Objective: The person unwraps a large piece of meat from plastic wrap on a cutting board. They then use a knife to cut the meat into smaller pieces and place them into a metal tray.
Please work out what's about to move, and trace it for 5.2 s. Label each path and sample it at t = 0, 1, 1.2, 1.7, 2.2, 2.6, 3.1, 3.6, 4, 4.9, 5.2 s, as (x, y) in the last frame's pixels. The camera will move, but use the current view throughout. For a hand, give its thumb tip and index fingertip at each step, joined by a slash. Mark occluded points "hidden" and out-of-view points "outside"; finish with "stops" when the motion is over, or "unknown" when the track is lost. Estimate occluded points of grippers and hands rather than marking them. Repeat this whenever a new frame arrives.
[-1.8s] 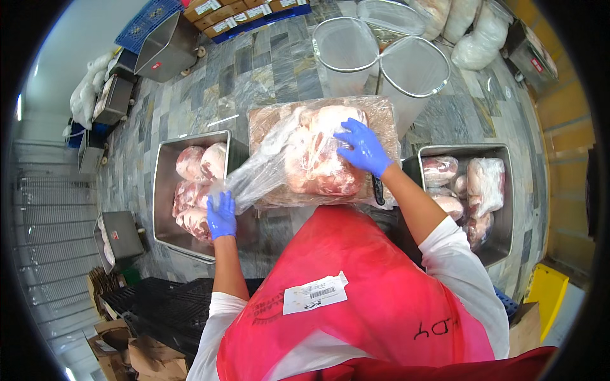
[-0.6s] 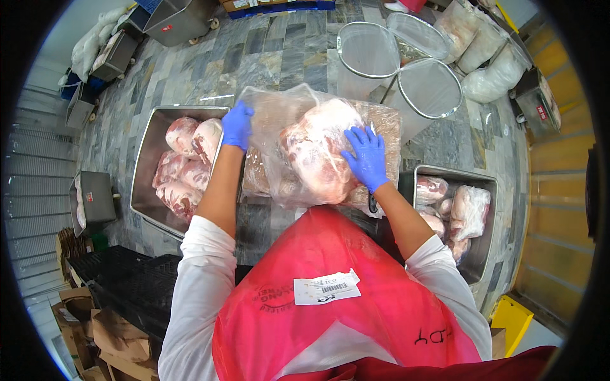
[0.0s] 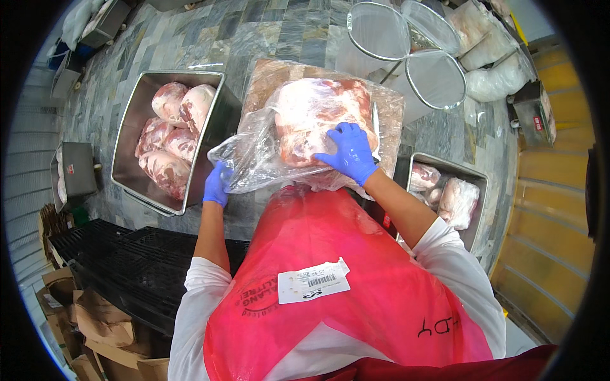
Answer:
clear plastic wrap: (255, 157) (331, 173) (332, 173) (316, 178) (304, 140) (266, 147) (267, 163) (263, 162) (288, 163) (279, 150) (288, 159)
left hand: (220, 158)/(229, 161) (271, 153)/(270, 148) (280, 145)/(282, 139) (288, 159)/(288, 155) (265, 100)/(271, 97) (209, 158)/(213, 150) (227, 162)/(232, 155) (252, 158)/(249, 133) (295, 162)/(294, 136) (281, 140)/(289, 142) (283, 143)/(288, 139)
right hand: (327, 148)/(331, 135) (404, 164)/(406, 171) (404, 168)/(402, 168) (356, 178)/(358, 180) (369, 159)/(364, 164) (333, 172)/(335, 171) (322, 112)/(332, 103) (281, 154)/(276, 139) (292, 153)/(285, 151) (280, 164)/(281, 146) (322, 154)/(338, 126)

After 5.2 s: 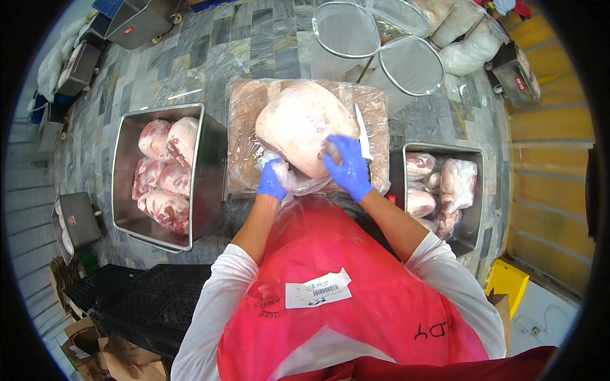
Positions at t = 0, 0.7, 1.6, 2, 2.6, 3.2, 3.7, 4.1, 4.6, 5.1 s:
clear plastic wrap: (286, 175) (251, 158) (236, 179) (248, 182) (254, 174) (242, 178) (255, 155) (280, 143) (295, 152) (281, 164)
left hand: (279, 160)/(283, 156) (226, 165)/(222, 158) (172, 183)/(173, 176) (183, 177)/(187, 168) (199, 212)/(199, 202) (184, 206)/(184, 196) (208, 184)/(206, 174) (264, 138)/(239, 111) (259, 134)/(247, 135) (258, 143)/(252, 141)
right hand: (318, 166)/(329, 136) (332, 117)/(338, 106) (322, 172)/(325, 169) (335, 195)/(340, 191) (347, 101)/(348, 99) (332, 138)/(337, 130) (309, 51)/(320, 42) (356, 153)/(358, 144) (378, 178)/(390, 164) (345, 167)/(345, 169)

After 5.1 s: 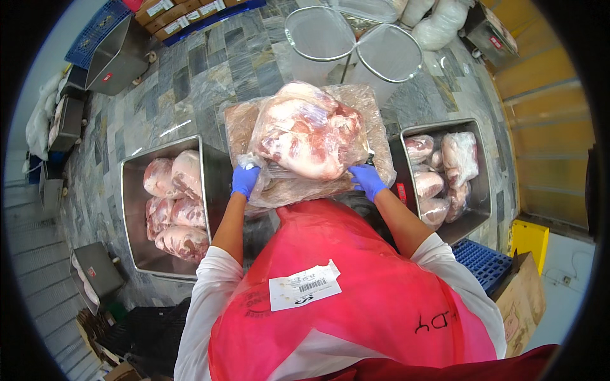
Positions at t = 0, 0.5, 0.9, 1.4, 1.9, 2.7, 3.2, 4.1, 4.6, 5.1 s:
large piece of raw meat: (308, 131) (308, 133) (304, 143) (287, 138) (287, 138) (287, 138) (286, 140) (287, 142) (278, 146) (288, 131)
clear plastic wrap: (286, 179) (285, 187) (295, 201) (279, 190) (282, 211) (263, 203) (278, 196) (295, 202) (275, 205) (282, 166)
left hand: (258, 165)/(252, 164) (258, 168)/(259, 167) (270, 190)/(272, 183) (243, 180)/(249, 177) (279, 194)/(290, 196) (242, 202)/(243, 197) (265, 177)/(265, 171) (277, 189)/(285, 182) (258, 187)/(255, 178) (270, 141)/(269, 130)
right hand: (348, 166)/(348, 168) (351, 153)/(344, 148) (355, 157)/(347, 158) (330, 172)/(331, 174) (287, 207)/(293, 203) (294, 192)/(282, 177) (303, 153)/(306, 109) (300, 140)/(313, 103) (295, 150)/(317, 118) (326, 113)/(321, 116)

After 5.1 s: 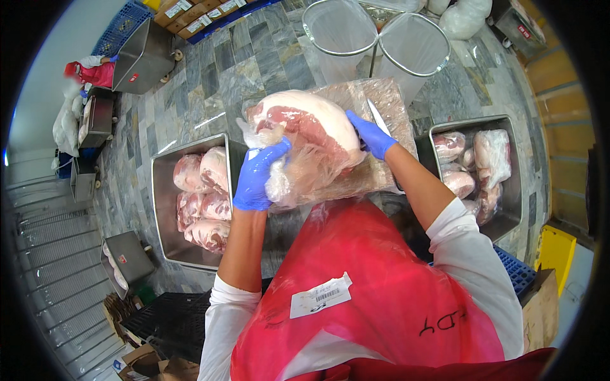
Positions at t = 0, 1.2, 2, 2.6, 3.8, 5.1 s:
large piece of raw meat: (309, 131) (326, 104) (329, 116) (355, 126) (350, 138) (304, 169)
clear plastic wrap: (295, 171) (315, 139) (318, 153) (345, 184) (308, 167) (301, 133)
left hand: (282, 147)/(282, 135) (300, 136)/(300, 127) (329, 170)/(333, 152) (332, 200)/(332, 186) (300, 165)/(301, 158) (296, 152)/(281, 128)
right hand: (345, 112)/(343, 115) (343, 166)/(344, 158) (352, 154)/(362, 121) (378, 173)/(373, 163) (371, 105)/(381, 90) (327, 121)/(331, 124)

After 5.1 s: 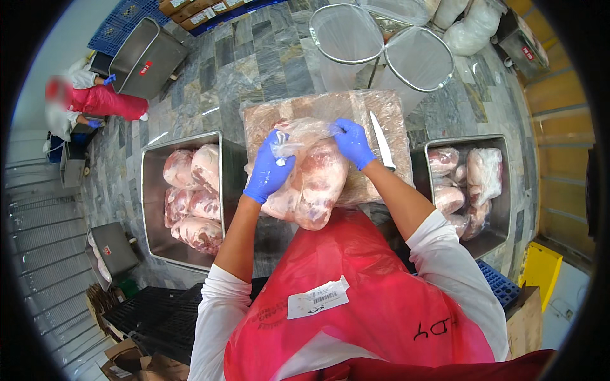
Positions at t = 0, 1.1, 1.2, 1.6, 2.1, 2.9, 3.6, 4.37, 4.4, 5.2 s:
large piece of raw meat: (300, 174) (322, 164) (322, 164) (321, 165) (318, 153) (319, 155) (308, 150) (331, 150) stops
clear plastic wrap: (301, 138) (295, 160) (300, 163) (297, 168) (306, 166) (274, 167) (268, 167) (330, 130) (330, 127) (325, 121)
left hand: (294, 157)/(282, 131) (274, 185)/(257, 170) (285, 193)/(266, 168) (301, 209)/(273, 176) (311, 197)/(294, 178) (255, 161)/(251, 144) (258, 183)/(252, 157) (333, 140)/(326, 109) (331, 137)/(325, 109) (306, 129)/(306, 118)
right hand: (328, 129)/(332, 131) (375, 172)/(368, 160) (371, 171)/(364, 160) (353, 206)/(352, 198) (384, 146)/(381, 151) (312, 153)/(317, 129) (339, 161)/(339, 164) (337, 133)/(339, 128) (337, 132)/(339, 125) (365, 113)/(358, 119)

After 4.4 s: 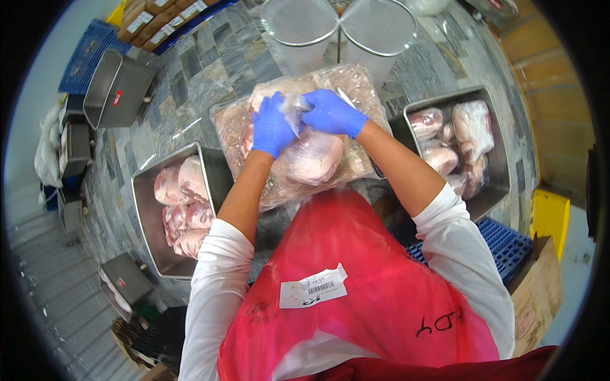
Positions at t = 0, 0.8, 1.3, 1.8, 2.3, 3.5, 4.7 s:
clear plastic wrap: (293, 114) (289, 109) (282, 112) (251, 112) (235, 125) (250, 153) (243, 138)
black-handled knife: (348, 101) hidden hidden (363, 132) (371, 133) (316, 125) (357, 145)
left hand: (298, 123)/(285, 98) (272, 123)/(271, 111) (304, 128)/(286, 108) (250, 119)/(243, 109) (257, 130)/(235, 124) (276, 119)/(256, 123) (264, 113)/(228, 122)
right hand: (299, 117)/(301, 110) (326, 92)/(322, 99) (287, 115)/(288, 111) (367, 142)/(377, 137) (380, 156)/(387, 150) (351, 130)/(342, 118) (398, 175)/(385, 152)

